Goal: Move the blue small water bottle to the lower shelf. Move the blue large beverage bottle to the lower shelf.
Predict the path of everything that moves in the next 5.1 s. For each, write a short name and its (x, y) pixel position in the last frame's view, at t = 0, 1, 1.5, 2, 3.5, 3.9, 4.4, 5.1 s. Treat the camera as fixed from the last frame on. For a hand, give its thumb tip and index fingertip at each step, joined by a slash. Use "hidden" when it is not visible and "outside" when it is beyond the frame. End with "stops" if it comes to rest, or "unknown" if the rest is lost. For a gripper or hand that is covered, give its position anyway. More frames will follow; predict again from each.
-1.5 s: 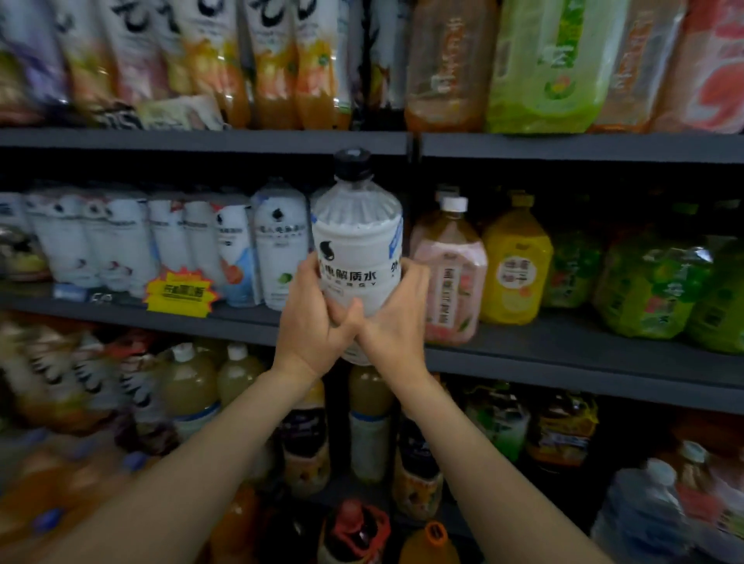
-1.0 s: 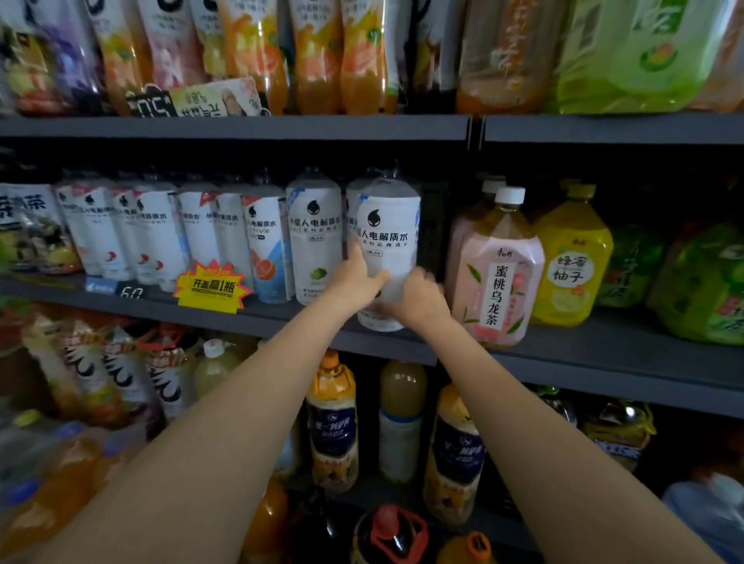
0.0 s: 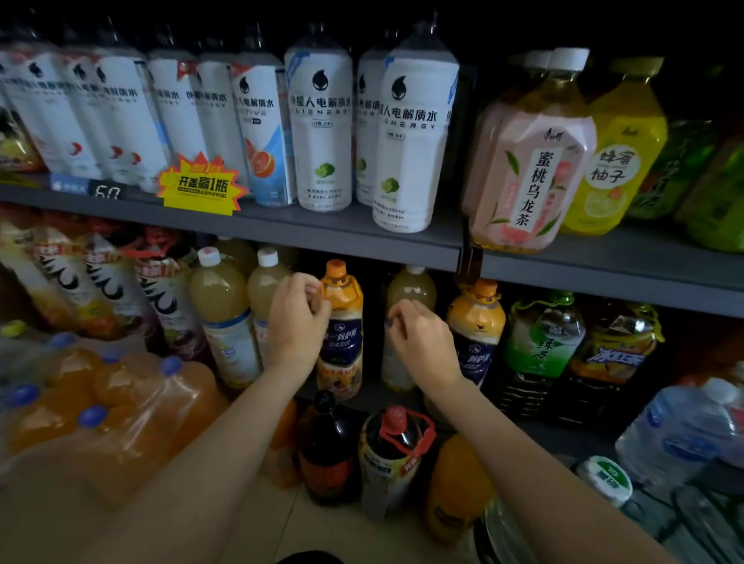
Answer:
milk tea bottle with orange cap and navy label: (338, 334) (359, 350) (393, 360) (405, 356) (391, 332) (396, 326) stops
pale yellow drink bottle with white cap: (407, 320) (407, 320) (407, 320) (415, 285) (327, 321) stops
left hand: (321, 295)/(318, 285) (363, 277)/(364, 277) (395, 285)/(383, 278) (429, 277)/(406, 261) (332, 292)/(314, 267) (314, 308)/(305, 268) (294, 310)/(264, 269) (320, 313)/(326, 295)
right hand: (396, 323)/(393, 322) (363, 309)/(386, 304) (398, 311)/(416, 307) (413, 305)/(431, 301) (388, 289)/(413, 265) (344, 314)/(345, 292) (301, 311)/(337, 277) (337, 312)/(343, 298)

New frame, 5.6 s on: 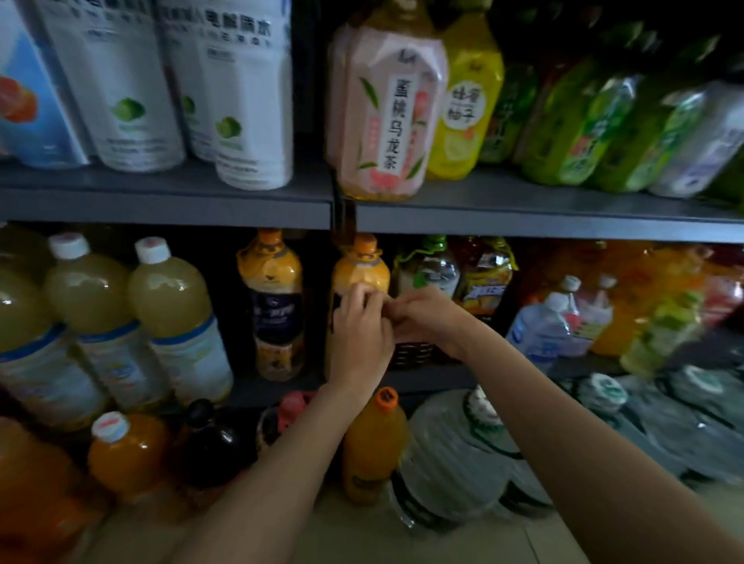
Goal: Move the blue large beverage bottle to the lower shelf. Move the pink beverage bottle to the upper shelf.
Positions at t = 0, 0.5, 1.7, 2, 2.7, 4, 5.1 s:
clear water bottle with blue label and white cap: (539, 331) (539, 331) (552, 319) (721, 262) outside outside outside
left hand: (378, 314)/(385, 307) (441, 300)/(450, 294) (579, 339)/(543, 276) outside/(699, 210) outside outside outside
right hand: (384, 313)/(379, 320) (475, 302)/(472, 307) (567, 286)/(559, 268) outside outside outside outside

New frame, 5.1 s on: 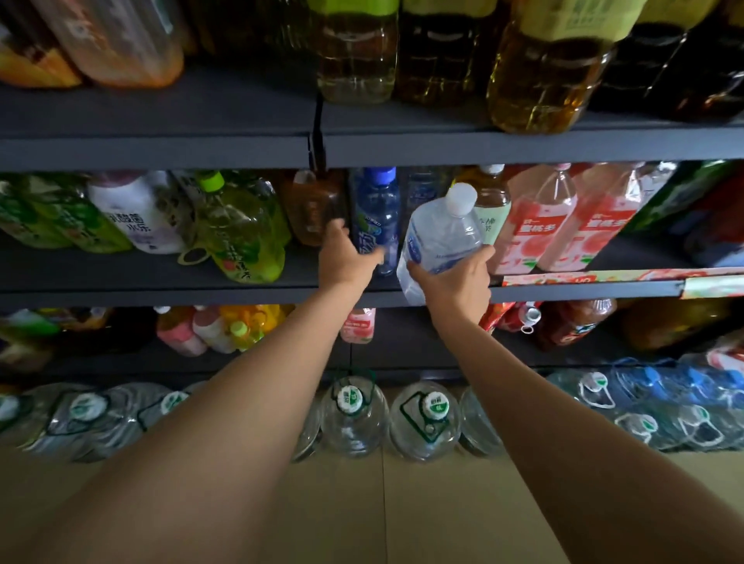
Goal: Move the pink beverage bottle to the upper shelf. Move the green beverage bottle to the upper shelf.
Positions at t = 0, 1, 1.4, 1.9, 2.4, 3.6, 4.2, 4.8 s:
clear water bottle with blue label and white cap: (442, 242) (419, 231) (419, 231) (419, 231) (419, 231) (419, 231) (419, 231) hidden
blue sports drink bottle: (377, 221) (379, 245) hidden hidden outside outside hidden hidden
left hand: (383, 245)/(346, 218) (401, 260)/(374, 207) unknown
right hand: (411, 259)/(472, 248) (339, 289)/(382, 243) unknown

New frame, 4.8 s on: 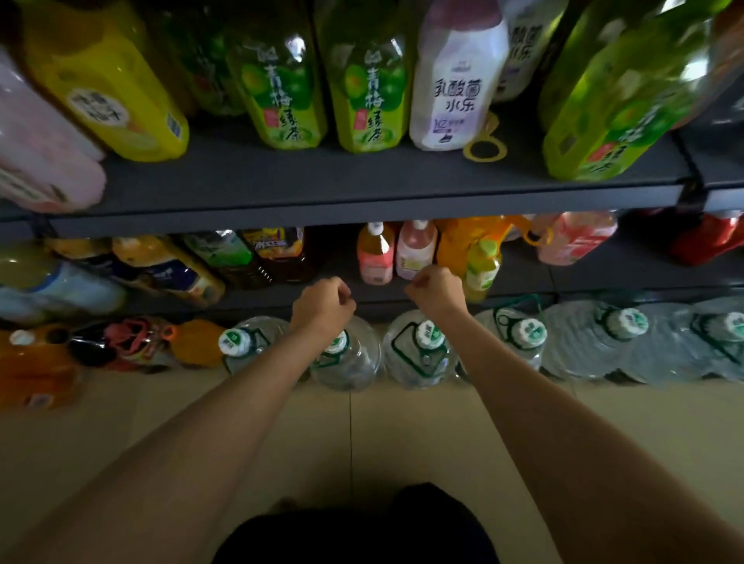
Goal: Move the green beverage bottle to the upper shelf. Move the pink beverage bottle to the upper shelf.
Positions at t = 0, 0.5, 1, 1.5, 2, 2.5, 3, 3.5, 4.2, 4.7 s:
pink peach drink bottle: (375, 254) (371, 258) (349, 276) (306, 288) (150, 192) (122, 160) (124, 145) (125, 144) (214, 138) (192, 136)
left hand: (348, 299)/(347, 292) (332, 265)/(330, 249) (324, 277)/(325, 252) (290, 297)/(311, 254) (128, 207)/(141, 154) (28, 182)/outside (69, 168)/outside (107, 172)/(29, 132) (242, 171)/(192, 107) (228, 168)/(166, 115)
right hand: (409, 286)/(413, 283) (379, 246)/(372, 207) (357, 255)/(350, 247) (288, 259)/(276, 256) (144, 205)/(158, 98) (119, 194)/(138, 80) (115, 167)/(149, 70) (114, 165)/(152, 66) (282, 111)/(315, 86) (280, 86)/(318, 13)

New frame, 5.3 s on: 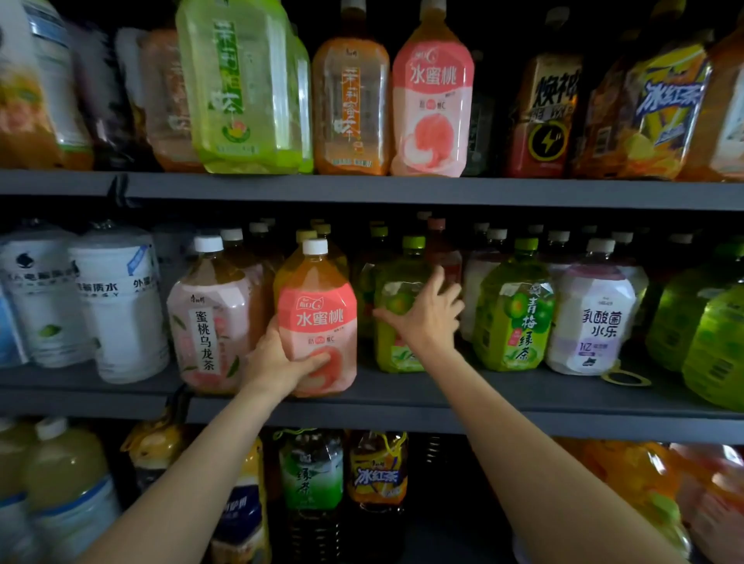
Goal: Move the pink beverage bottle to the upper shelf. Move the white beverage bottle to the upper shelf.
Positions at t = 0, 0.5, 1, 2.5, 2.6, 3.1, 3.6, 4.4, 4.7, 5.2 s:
pink peach drink bottle: (316, 323) (317, 323) (350, 330) (447, 309) stops
green plum tea bottle: (407, 308) (383, 307) (378, 294) stops
green plum tea bottle: (517, 309) (517, 309) (517, 309) (513, 309) (517, 309) (505, 338) (336, 334) (308, 330) (346, 329) (375, 322)
left hand: (331, 355)/(294, 319) (327, 356)/(287, 335) (346, 365)/(314, 328) (422, 381)/(451, 326) (428, 383)/(451, 326) (501, 407)/(442, 329) (346, 363)/(313, 323) (327, 362)/(271, 338) (362, 361)/(314, 332) (378, 352)/(355, 323)
right hand: (376, 310)/(441, 264) (406, 364)/(387, 320) (368, 349)/(386, 323) (488, 306)/(548, 258) (491, 307)/(551, 261) (475, 335)/(534, 276) (316, 359)/(373, 280) (315, 396)/(323, 367) (340, 392)/(362, 361) (362, 365)/(403, 322)

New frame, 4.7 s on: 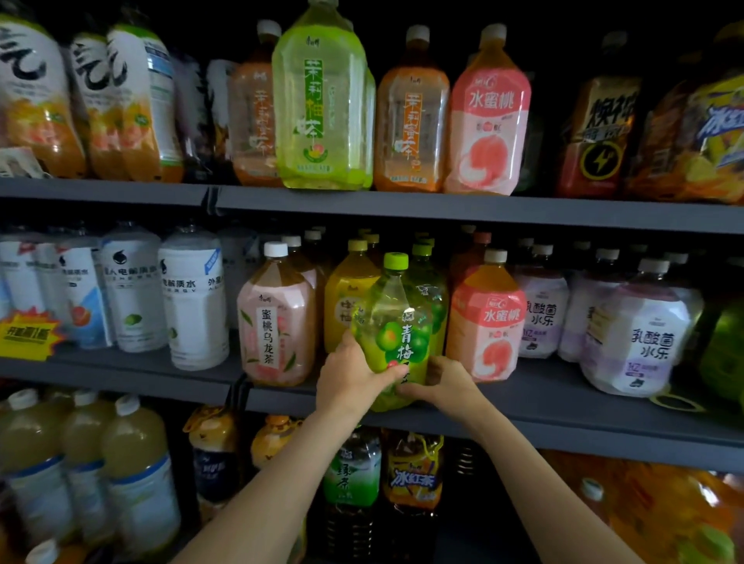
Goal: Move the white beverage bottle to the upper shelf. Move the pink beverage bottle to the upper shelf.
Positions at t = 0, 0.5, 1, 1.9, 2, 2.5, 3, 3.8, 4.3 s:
pink peach drink bottle: (486, 320) (486, 320) (488, 321) (565, 292) (590, 206) (505, 107) (505, 104) (501, 108) (501, 108)
green plum tea bottle: (393, 334) (420, 329) stops
left hand: (409, 365)/(363, 335) (424, 358)/(401, 329) (445, 353)/(457, 316) (565, 366)/(502, 253) (607, 315)/(504, 189) (482, 133)/(468, 119) (415, 181)/(401, 132) (603, 360)/(608, 331) (566, 385)/(560, 356)
right hand: (387, 393)/(406, 365) (407, 369)/(446, 331) (458, 322)/(533, 299) (541, 304)/(618, 265) (561, 226)/(659, 185) (466, 112)/(561, 90) (482, 120)/(555, 90) (670, 386)/(701, 368) (605, 365)/(677, 345)

